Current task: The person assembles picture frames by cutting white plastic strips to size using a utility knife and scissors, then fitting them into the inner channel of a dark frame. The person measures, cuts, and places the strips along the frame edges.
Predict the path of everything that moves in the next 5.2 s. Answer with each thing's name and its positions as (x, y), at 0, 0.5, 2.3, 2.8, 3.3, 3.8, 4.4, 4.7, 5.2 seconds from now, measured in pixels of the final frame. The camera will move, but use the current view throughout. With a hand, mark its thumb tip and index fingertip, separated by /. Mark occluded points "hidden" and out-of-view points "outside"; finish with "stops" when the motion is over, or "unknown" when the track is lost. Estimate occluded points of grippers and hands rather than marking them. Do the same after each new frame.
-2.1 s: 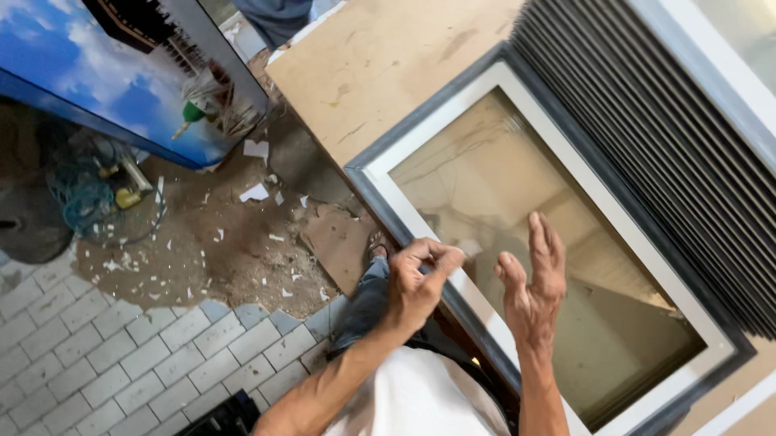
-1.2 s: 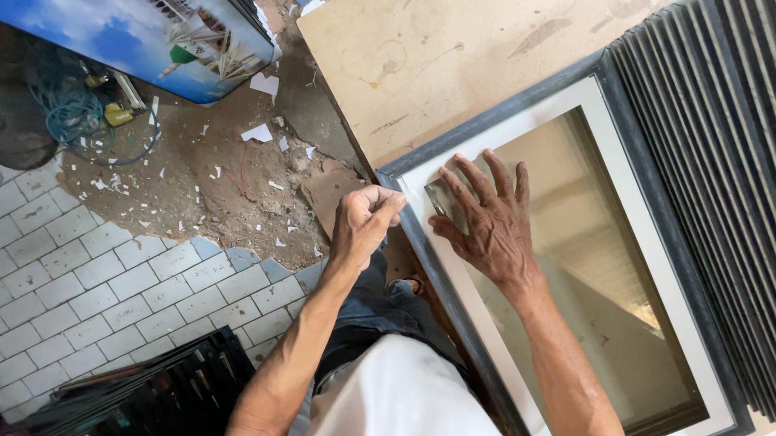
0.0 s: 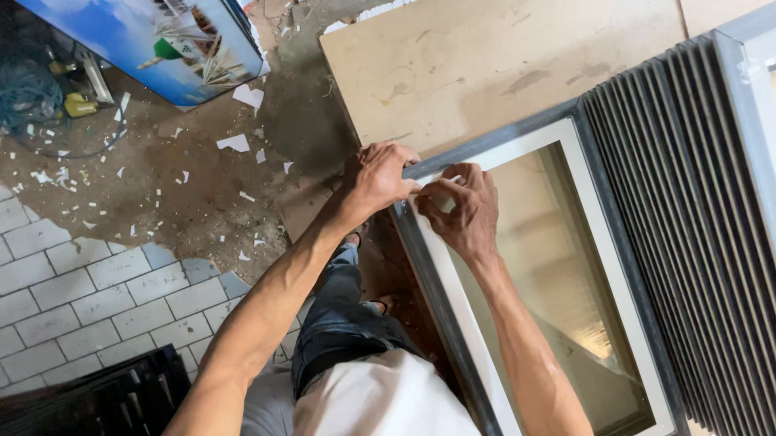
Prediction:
dark picture frame with white border: (540, 297) (544, 302) (546, 246) (735, 186) (761, 183) (739, 209) stops
left hand: (419, 185)/(413, 160) (422, 187)/(417, 160) (551, 138)/(550, 119) outside outside/(758, 39) (652, 36)/(649, 24) (472, 142)/(475, 117) (517, 303)/(525, 287) outside
right hand: (421, 203)/(427, 189) (423, 214)/(440, 183) outside outside outside outside outside outside outside

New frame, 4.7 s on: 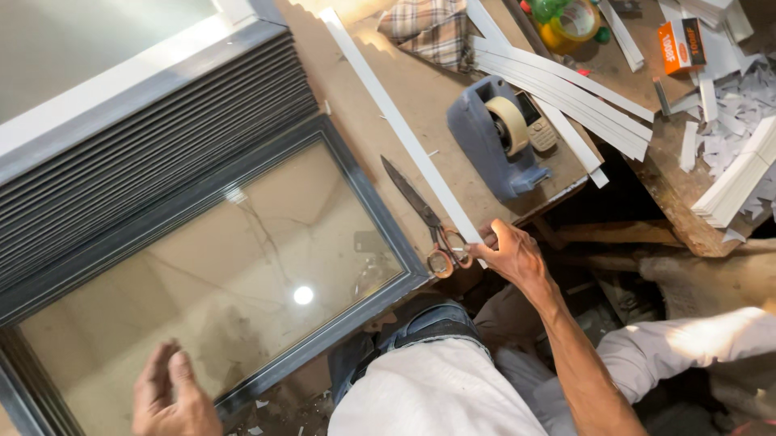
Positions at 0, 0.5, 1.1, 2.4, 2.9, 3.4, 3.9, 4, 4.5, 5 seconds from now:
single white plastic strip: (406, 136) (422, 151) (409, 134) stops
bundle of white plastic strips: (564, 91) (564, 91) (564, 91) (514, 53) (509, 62) (512, 66) (538, 76) (550, 79) (608, 100) outside
blue tape dispenser: (497, 137) (497, 137) (521, 132) outside stops
left hand: (180, 361)/(165, 352) (425, 288)/(420, 266) (497, 212)/(482, 191) (500, 153)/(487, 135) (500, 166)/(488, 149) (468, 167)/(446, 150) (549, 128)/(537, 130) (570, 99)/(573, 109) (616, 2)/(610, 25) unknown
right hand: (469, 257)/(491, 239) (488, 261)/(485, 263) (507, 194)/(546, 158) (567, 84)/(579, 62) (559, 137)/(562, 95) (565, 119)/(571, 109) (590, 124)/(577, 121) (601, 133)/(585, 133) (682, 244)/(654, 234) (529, 102)/(532, 109)

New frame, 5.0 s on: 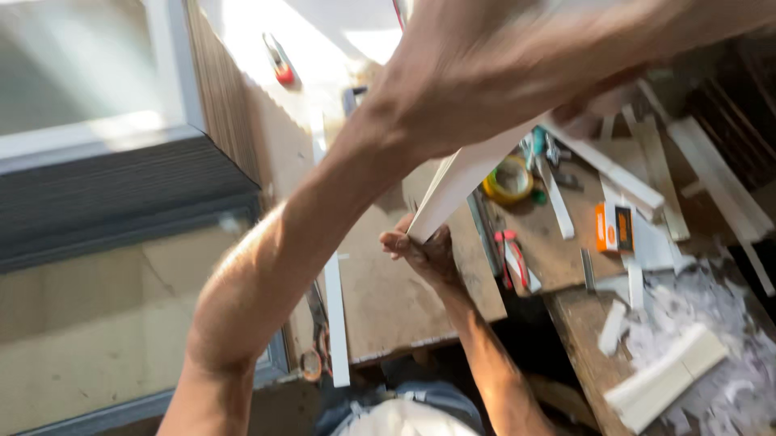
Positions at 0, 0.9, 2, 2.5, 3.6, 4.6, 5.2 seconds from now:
bundle of white plastic strips: (467, 170) (363, 120) (381, 123) (446, 162) (442, 198) (446, 86) (447, 91)
right hand: (393, 242)/(402, 249) (359, 224)/(365, 212) (369, 210)/(368, 208) (566, 214)/(571, 210) (551, 49)/(557, 113) (399, 91)/(418, 97) (457, 57)/outside

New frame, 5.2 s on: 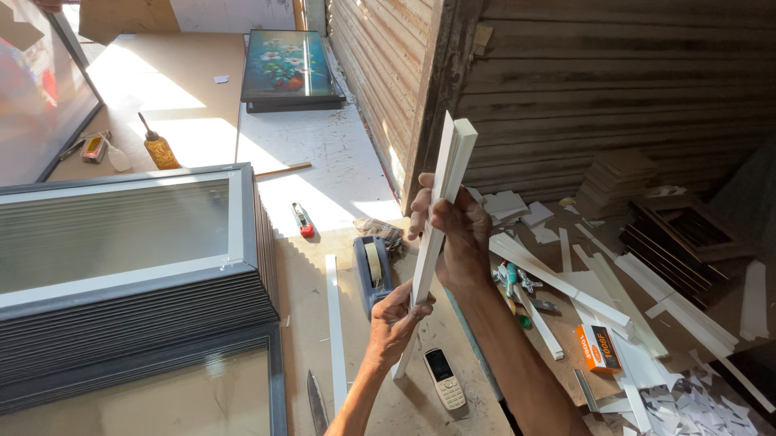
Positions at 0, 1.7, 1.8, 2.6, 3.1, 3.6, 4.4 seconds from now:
single white plastic strip: (336, 345) (336, 345) (336, 345) (336, 345) (336, 367) (341, 370) (382, 405)
bundle of white plastic strips: (434, 230) (445, 297) (440, 300) (442, 435) (419, 415) (405, 416) (410, 417)
left hand: (426, 306)/(424, 279) (413, 372)/(410, 358) (413, 374)/(410, 361) (374, 367)/(387, 358) outside outside outside

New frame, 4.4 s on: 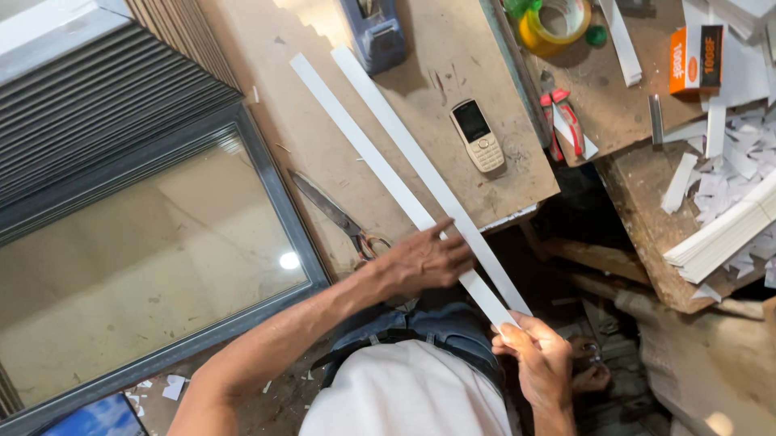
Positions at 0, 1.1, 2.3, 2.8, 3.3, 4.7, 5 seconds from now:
bundle of white plastic strips: (434, 184) (438, 197) (582, 99) (398, 17) outside (479, 13) (443, 45)
left hand: (443, 268)/(466, 257) (350, 86)/(339, 49) (411, 122)/(401, 77) (424, 122)/(415, 125) (428, 110)/(419, 122) (435, 135)/(425, 150) (428, 142)/(422, 159)
right hand: (510, 329)/(506, 314) (532, 321)/(546, 305) unknown

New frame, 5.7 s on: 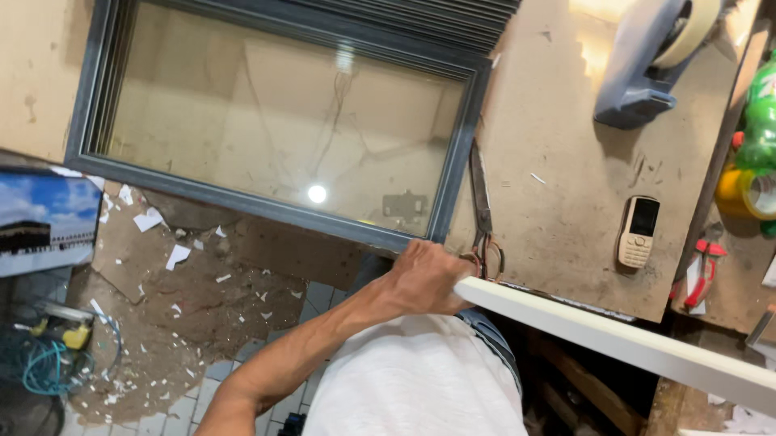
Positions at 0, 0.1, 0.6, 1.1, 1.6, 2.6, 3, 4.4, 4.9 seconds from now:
bundle of white plastic strips: (618, 339) (590, 330) (436, 285) (512, 335) (521, 283) (631, 298) (568, 250) (635, 352) outside
left hand: (469, 297)/(466, 278) (427, 300)/(421, 287) (276, 295)/(272, 294) (311, 302)/(306, 297) (340, 223)/(357, 204) (531, 175)/(533, 170) (550, 241)/(577, 226) (594, 323)/(620, 309) (760, 382)/outside
right hand: (766, 212)/(737, 235) (747, 212)/(720, 235) (662, 244)/(639, 268) outside/(729, 390) (718, 334)/(676, 347) outside/(742, 430) (669, 379)/(633, 373) outside unknown

